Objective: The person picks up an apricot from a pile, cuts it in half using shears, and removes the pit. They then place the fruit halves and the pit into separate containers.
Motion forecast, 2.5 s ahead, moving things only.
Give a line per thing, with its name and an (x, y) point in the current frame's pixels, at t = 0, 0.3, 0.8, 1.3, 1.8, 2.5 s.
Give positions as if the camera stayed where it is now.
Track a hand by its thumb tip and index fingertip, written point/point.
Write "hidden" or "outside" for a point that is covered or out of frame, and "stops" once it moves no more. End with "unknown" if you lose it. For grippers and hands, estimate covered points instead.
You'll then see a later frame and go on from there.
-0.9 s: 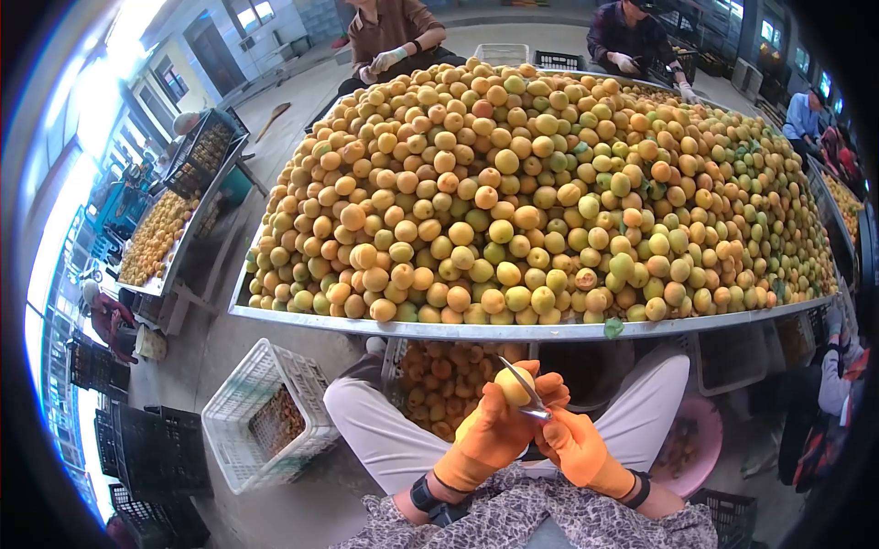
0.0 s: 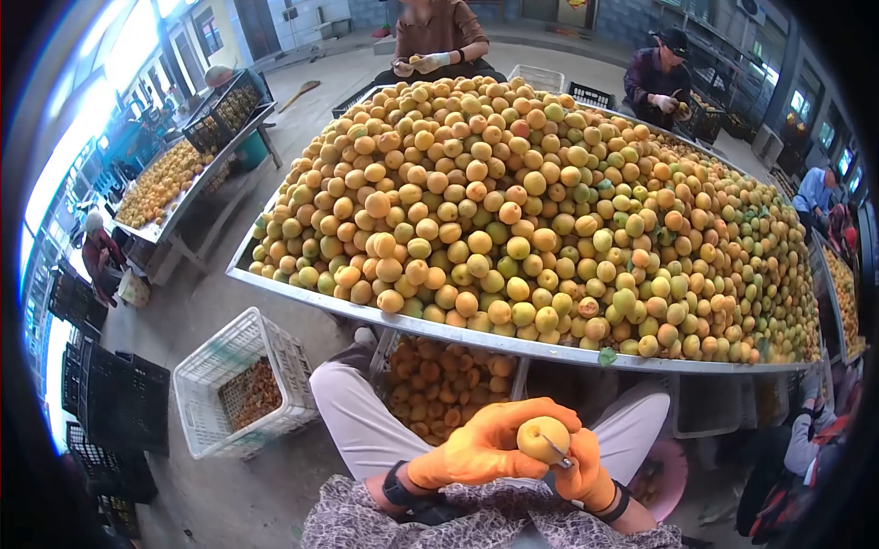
yellow apricot: (543, 438) (540, 440) (530, 427) (539, 438) (497, 383) (544, 418)
metal shears with red handle: (562, 458) (560, 459) (551, 446) (563, 454) (551, 423) (555, 412)
left hand: (539, 473)/(569, 420) (542, 481)/(567, 416) (535, 464)/(560, 408) (543, 476)/(561, 414) (501, 401)/(503, 370) (557, 410)/(563, 383)
right hand: (562, 462)/(541, 451) (553, 460)/(531, 448) (551, 456)/(548, 456) (562, 459)/(557, 455) (563, 445)/(573, 447) (526, 439)/(540, 399)

